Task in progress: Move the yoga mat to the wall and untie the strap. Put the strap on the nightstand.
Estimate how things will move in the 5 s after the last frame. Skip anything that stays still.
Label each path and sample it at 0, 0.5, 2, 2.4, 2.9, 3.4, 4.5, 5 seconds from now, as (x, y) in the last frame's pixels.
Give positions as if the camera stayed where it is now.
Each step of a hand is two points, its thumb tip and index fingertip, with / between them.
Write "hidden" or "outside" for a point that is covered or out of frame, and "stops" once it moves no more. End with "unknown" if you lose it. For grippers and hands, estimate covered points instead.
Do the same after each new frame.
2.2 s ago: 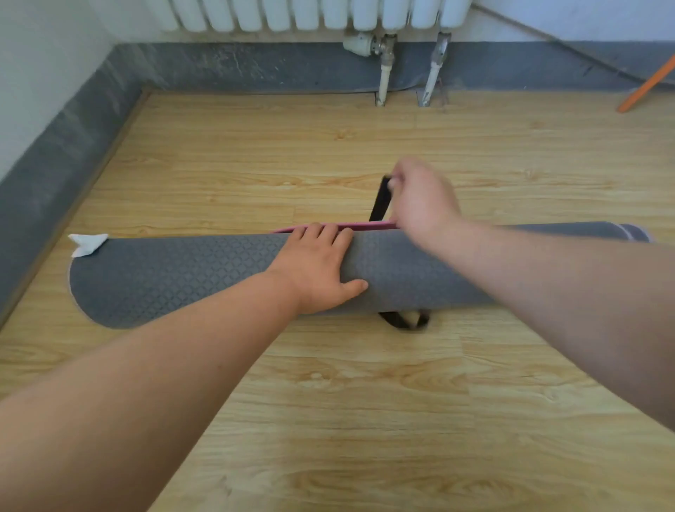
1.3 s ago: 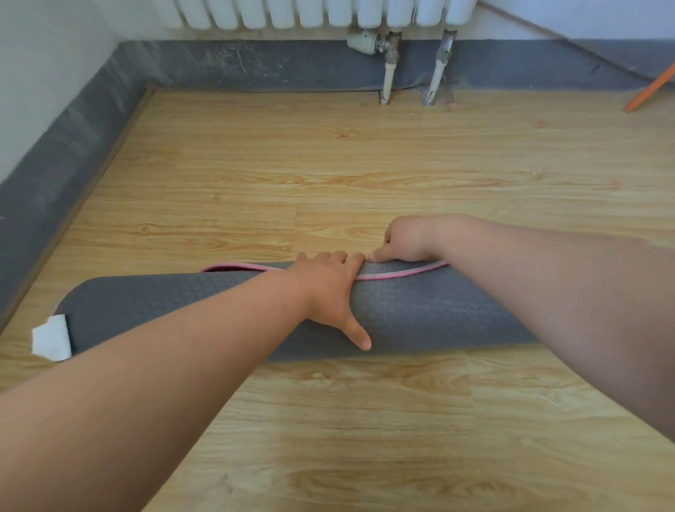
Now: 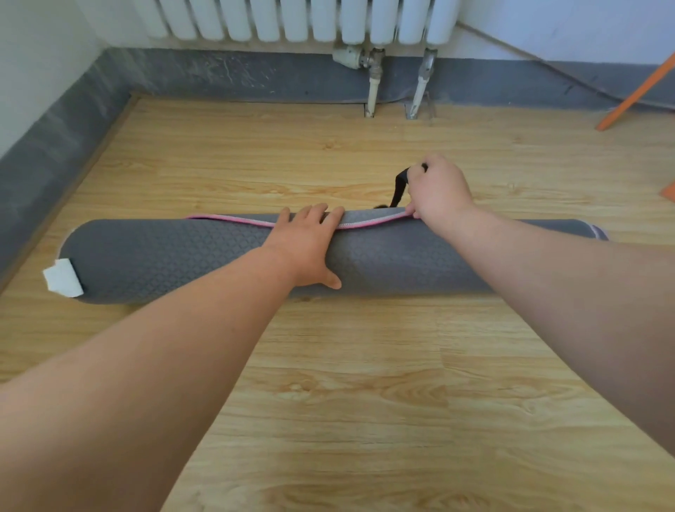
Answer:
pink and gray yoga mat: (353, 259) (330, 247) stops
black strap: (401, 183) (380, 157) hidden hidden hidden hidden hidden hidden
left hand: (344, 283)/(341, 203) (358, 213)/(324, 162) unknown
right hand: (417, 166)/(410, 174) (413, 130)/(398, 137) unknown

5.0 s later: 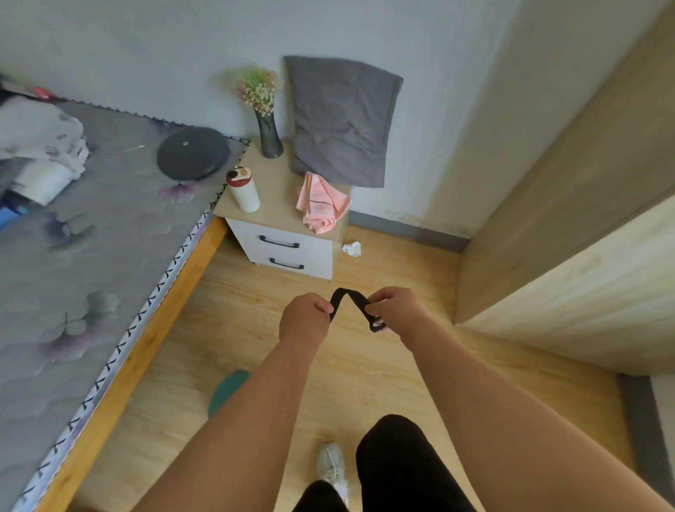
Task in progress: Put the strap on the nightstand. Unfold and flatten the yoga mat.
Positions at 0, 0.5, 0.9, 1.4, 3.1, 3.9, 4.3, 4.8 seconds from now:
black strap: (352, 295) (303, 158) (273, 120) (263, 120) (276, 127) hidden hidden hidden
left hand: (315, 310)/(336, 309) (281, 204)/(298, 199) (263, 168)/(276, 164) (262, 155)/(262, 159) (374, 176)/(377, 186) outside outside outside
right hand: (371, 315)/(367, 311) (327, 198)/(323, 193) (295, 159)/(294, 158) (281, 157)/(280, 152) (380, 215)/(388, 214) outside outside outside

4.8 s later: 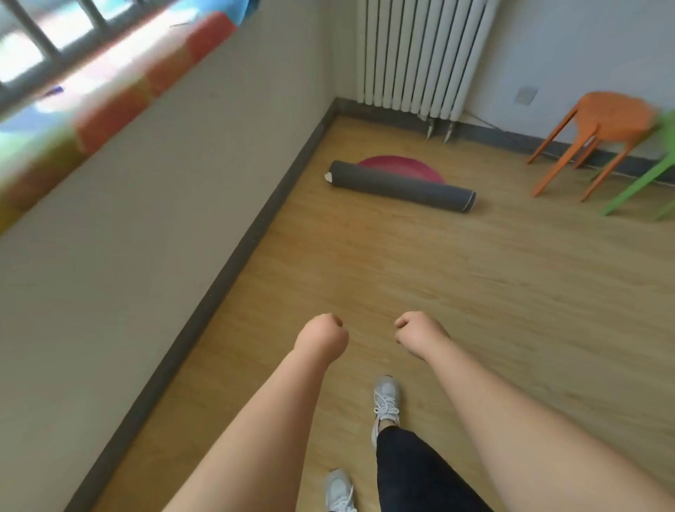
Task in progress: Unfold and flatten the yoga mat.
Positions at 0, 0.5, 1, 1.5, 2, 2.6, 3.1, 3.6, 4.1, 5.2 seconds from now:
pink and gray yoga mat: (401, 184) (401, 184) (401, 184) (401, 184) (401, 184) (401, 180) (398, 189) (396, 198) (392, 206) (377, 225)
left hand: (338, 328)/(340, 325) (379, 214)/(378, 214) (375, 139)/(377, 144) (391, 111)/(393, 116) (390, 136)/(394, 135) (390, 174)/(395, 167) (387, 182)/(390, 180) (383, 196)/(386, 191) (378, 218)/(381, 208) (355, 240)/(361, 231)
right hand: (400, 336)/(390, 330) (430, 219)/(423, 220) (420, 148)/(417, 148) (432, 121)/(428, 124) (419, 148)/(420, 145) (408, 180)/(412, 172) (410, 186)/(410, 185) (406, 203)/(409, 195) (400, 225)/(403, 213) (378, 252)/(383, 241)

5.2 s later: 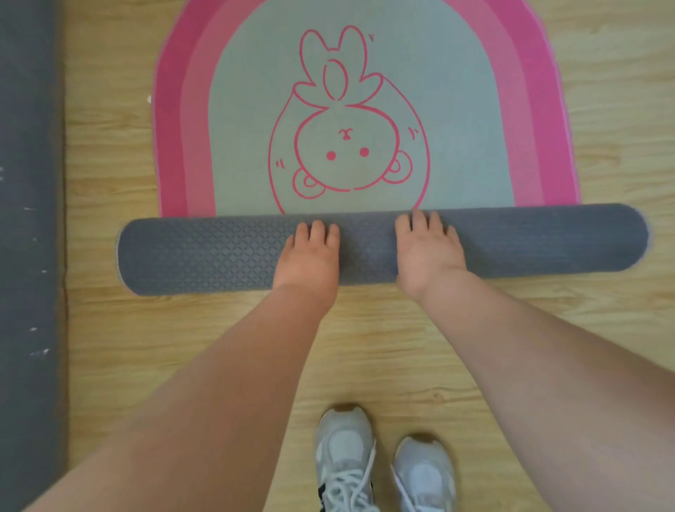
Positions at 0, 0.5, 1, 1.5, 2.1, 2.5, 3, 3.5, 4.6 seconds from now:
pink and gray yoga mat: (364, 169) (363, 226) (373, 302) (375, 376) (388, 475) outside outside outside outside
left hand: (327, 261)/(331, 219) (329, 346)/(337, 319) (336, 436)/(351, 377) outside/(352, 452) outside outside outside outside outside
right hand: (409, 266)/(408, 220) (415, 332)/(403, 296) (429, 433)/(421, 364) outside/(420, 450) outside outside outside outside outside

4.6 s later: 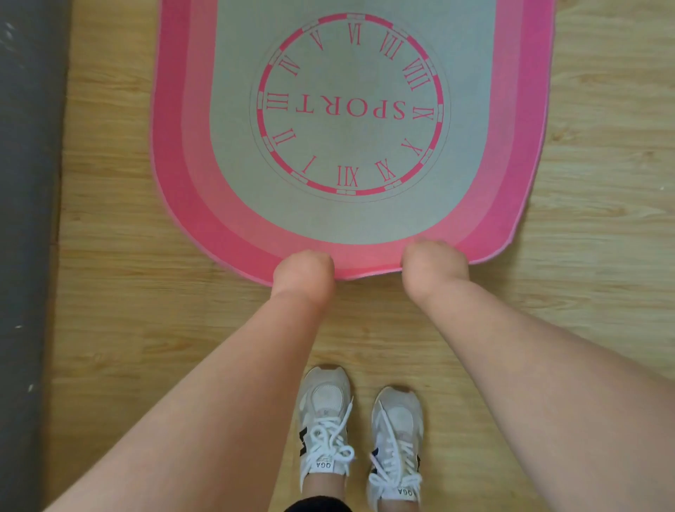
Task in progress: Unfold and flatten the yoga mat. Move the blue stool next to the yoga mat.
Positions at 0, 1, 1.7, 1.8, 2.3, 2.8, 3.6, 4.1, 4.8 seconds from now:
pink and gray yoga mat: (351, 127) (364, 149) (341, 49) stops
left hand: (307, 280)/(321, 281) (328, 368)/(340, 341) outside outside outside outside outside outside outside
right hand: (429, 265)/(414, 260) (447, 362)/(423, 336) outside outside outside outside outside outside outside

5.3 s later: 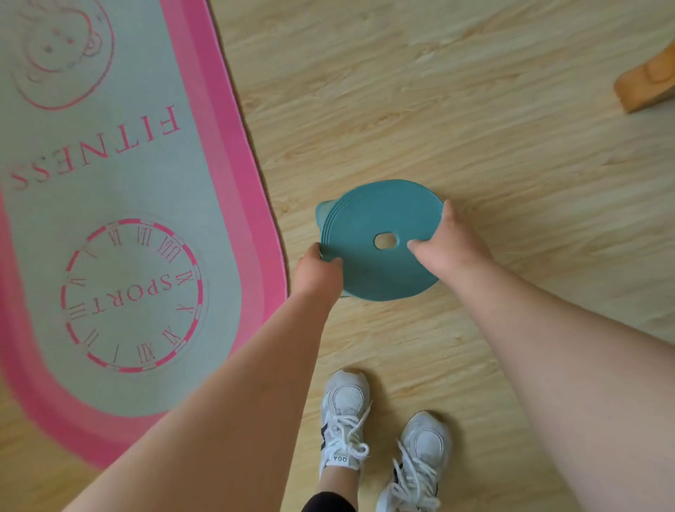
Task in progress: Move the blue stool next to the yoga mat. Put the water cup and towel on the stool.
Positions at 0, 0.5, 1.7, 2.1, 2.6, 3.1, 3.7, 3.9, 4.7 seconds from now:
small blue stool: (384, 240) (359, 230) (371, 227) stops
left hand: (332, 262)/(334, 249) (313, 260)/(307, 238) outside outside unknown
right hand: (415, 239)/(445, 206) (377, 235)/(405, 197) outside outside unknown

